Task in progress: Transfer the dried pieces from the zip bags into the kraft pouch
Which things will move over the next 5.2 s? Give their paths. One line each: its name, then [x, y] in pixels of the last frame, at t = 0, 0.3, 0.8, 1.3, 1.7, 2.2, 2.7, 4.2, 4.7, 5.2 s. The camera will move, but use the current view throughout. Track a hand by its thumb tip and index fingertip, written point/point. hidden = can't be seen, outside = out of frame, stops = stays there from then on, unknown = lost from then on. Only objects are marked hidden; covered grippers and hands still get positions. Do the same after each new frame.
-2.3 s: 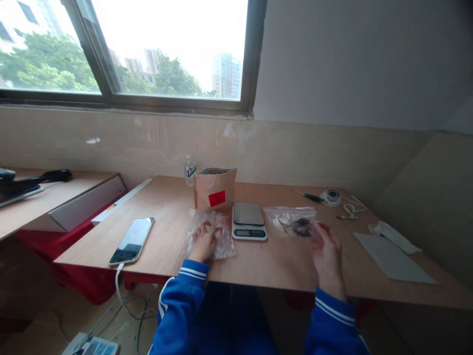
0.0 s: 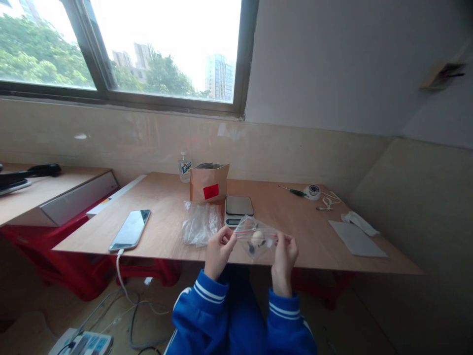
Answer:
clear zip bag with red seal: [252, 237] [254, 234] [238, 234] [241, 234] [235, 233] [226, 228] [206, 223] [194, 221] [192, 219] [194, 224]
small tan dried slice: hidden hidden hidden hidden [239, 235] [244, 225] [230, 165] hidden hidden hidden
brown dried slice: hidden hidden hidden hidden hidden hidden hidden hidden [204, 208] [204, 195]
left hand: [239, 232]/[234, 244] [235, 228]/[238, 239] [226, 227]/[236, 225] [234, 228]/[239, 227] [225, 228]/[232, 230] [213, 225]/[226, 225] [197, 229]/[199, 224] [201, 228]/[197, 223] [198, 229]/[196, 222] [201, 231]/[203, 220]
right hand: [274, 230]/[274, 236] [275, 229]/[275, 232] [251, 228]/[259, 227] [237, 238]/[243, 224] [236, 238]/[240, 227] [245, 229]/[249, 223] [229, 166]/[231, 163] [202, 226]/[199, 220] [203, 209]/[204, 204] [205, 195]/[207, 192]

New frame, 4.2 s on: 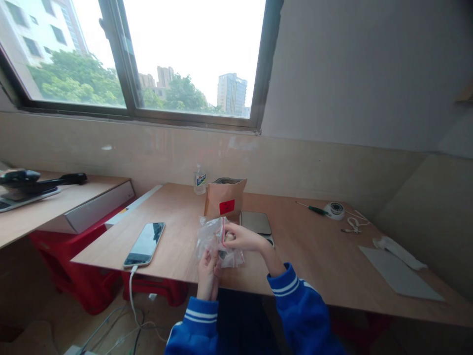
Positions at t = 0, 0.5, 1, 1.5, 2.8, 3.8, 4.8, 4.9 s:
clear zip bag with red seal: [212, 241] [209, 236] [211, 240] [211, 239] [208, 233] [209, 235] [236, 236] [238, 235]
brown dried slice: hidden [223, 226] [224, 213] [223, 181] hidden hidden hidden hidden
left hand: [218, 248]/[214, 242] [215, 249]/[213, 240] [218, 251]/[220, 238] [212, 250]/[212, 239] [212, 249]/[211, 243] [209, 249]/[210, 238] [223, 233]/[224, 239] [218, 228]/[221, 232]
right hand: [221, 247]/[217, 240] [223, 228]/[223, 222] [226, 213]/[226, 210] [222, 184]/[221, 179] [219, 220]/[214, 221] [232, 185]/[231, 180] [237, 227]/[234, 227] [242, 227]/[239, 227]

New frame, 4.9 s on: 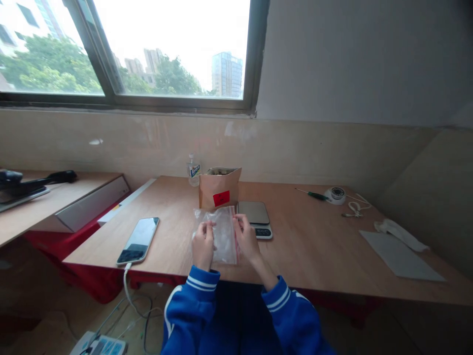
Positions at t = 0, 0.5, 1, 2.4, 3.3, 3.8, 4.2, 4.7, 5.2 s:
kraft pouch with red label: [220, 189] [220, 189] [220, 189] [220, 189] [220, 189] [220, 189] [229, 194] [228, 196] [237, 184]
left hand: [211, 221]/[215, 225] [240, 224]/[239, 214] [230, 227]/[225, 222] [229, 172]/[223, 175] [255, 204]/[260, 196] [218, 175]/[217, 180] [231, 193]/[229, 192] [227, 197]/[227, 199] [230, 178]/[227, 179]
right hand: [237, 219]/[234, 218] [268, 235]/[260, 233] [281, 224]/[272, 223] [287, 225]/[281, 226] stops

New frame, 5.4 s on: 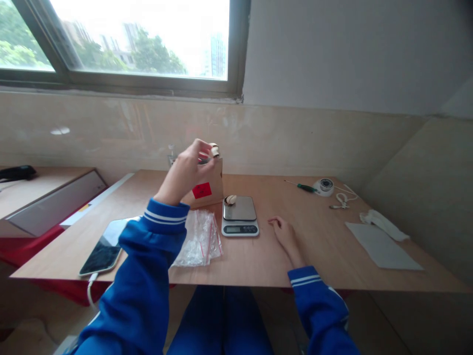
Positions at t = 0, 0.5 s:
pale dried slice: [215, 151] [250, 206]
left hand: [218, 164]/[215, 159] [240, 204]/[246, 203]

